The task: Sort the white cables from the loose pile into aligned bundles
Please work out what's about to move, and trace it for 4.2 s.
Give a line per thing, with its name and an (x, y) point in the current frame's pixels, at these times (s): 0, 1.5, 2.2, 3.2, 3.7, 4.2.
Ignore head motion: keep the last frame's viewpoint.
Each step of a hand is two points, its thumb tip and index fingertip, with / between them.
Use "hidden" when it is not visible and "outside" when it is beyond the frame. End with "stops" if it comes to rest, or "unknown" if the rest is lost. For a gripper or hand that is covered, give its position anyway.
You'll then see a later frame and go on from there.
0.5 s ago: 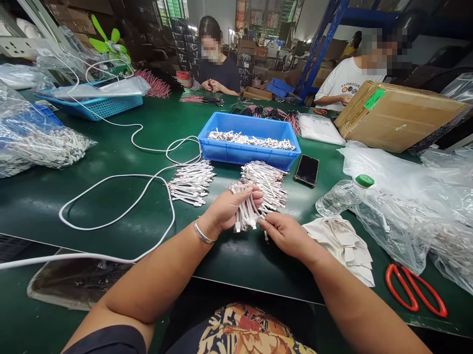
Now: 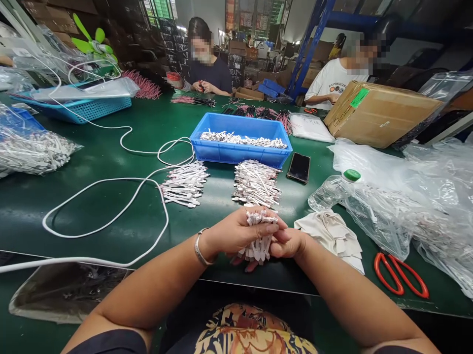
bundle of short white cables: (259, 237) (255, 221) (256, 220) (262, 216) stops
left hand: (279, 227)/(286, 228) (262, 205)/(256, 201) (262, 204)/(256, 204) (256, 195)/(252, 197) (257, 199)/(257, 197) (255, 196)/(253, 197)
right hand: (268, 258)/(244, 260) (248, 231)/(242, 228) (248, 226)/(244, 234) (253, 217)/(250, 223) (251, 222)/(251, 224) (251, 222)/(252, 224)

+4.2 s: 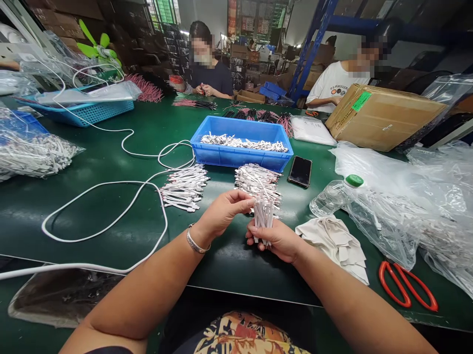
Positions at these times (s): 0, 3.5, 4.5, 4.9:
bundle of short white cables: (263, 220) (268, 243) (251, 245) (255, 247)
left hand: (255, 202)/(253, 203) (259, 281)/(270, 266) (267, 274)/(279, 234) (266, 270)/(279, 229)
right hand: (251, 229)/(252, 231) (225, 241)/(226, 235) unknown

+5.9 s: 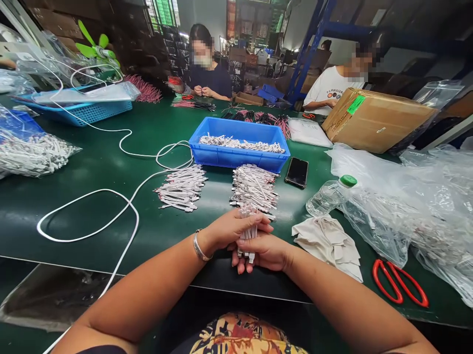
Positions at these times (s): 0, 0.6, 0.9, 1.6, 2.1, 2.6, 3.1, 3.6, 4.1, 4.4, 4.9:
bundle of short white cables: (248, 234) (248, 230) (241, 213) (245, 221) (238, 218) (237, 212) (226, 203) (235, 210) (239, 211) (246, 216) (254, 227)
single short white cable: hidden hidden hidden hidden (258, 226) (258, 228) (257, 230) (258, 229) (259, 230) (261, 237) hidden
left hand: (263, 216)/(269, 223) (261, 212)/(266, 219) (250, 196)/(253, 198) (258, 206)/(263, 205) (256, 209)/(255, 210) (259, 212)/(252, 200) (244, 192)/(243, 193) (254, 201)/(255, 205) (256, 204)/(259, 205) (264, 216)/(268, 216) (269, 238)/(275, 215)
right hand: (238, 243)/(230, 251) (249, 239)/(232, 244) (243, 235)/(240, 226) (251, 223)/(250, 226) (256, 219)/(259, 224) (262, 214)/(265, 220) (262, 210)/(260, 210) (270, 201)/(270, 206) (268, 208)/(265, 203) (251, 228)/(246, 214) (253, 231)/(244, 233)

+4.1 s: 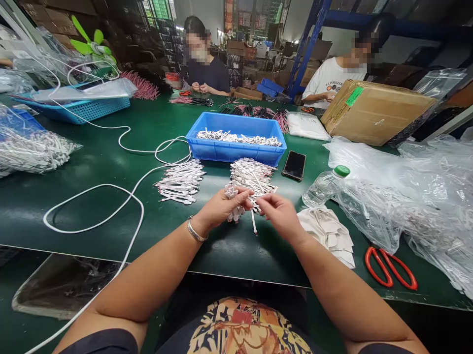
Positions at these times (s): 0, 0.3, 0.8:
bundle of short white cables: (234, 202) (240, 206) (249, 217)
left hand: (250, 194)/(254, 195) (258, 206)/(261, 206) (262, 226)/(268, 204)
right hand: (262, 198)/(259, 194) (246, 218)/(241, 205) (248, 221)/(240, 223)

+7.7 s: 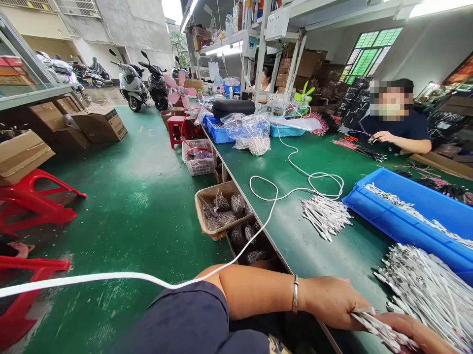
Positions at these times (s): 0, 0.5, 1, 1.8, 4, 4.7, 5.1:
bundle of short white cables: (381, 330) (377, 323) outside (419, 329) (422, 314) (433, 319) (432, 315)

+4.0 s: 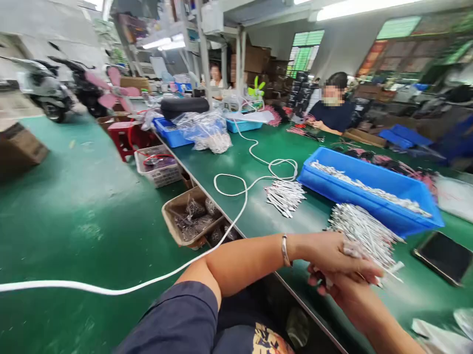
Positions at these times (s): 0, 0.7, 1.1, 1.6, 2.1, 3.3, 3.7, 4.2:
bundle of short white cables: (350, 258) (359, 258) (359, 255) (362, 261) (384, 265) (388, 260) (375, 258) (379, 255)
left hand: (389, 284)/(380, 287) (397, 252)/(397, 265) (392, 250)/(391, 258) (398, 260)/(397, 269) (390, 261)/(391, 267) (389, 248)/(385, 248) (389, 256)/(373, 257) (389, 252)/(376, 257)

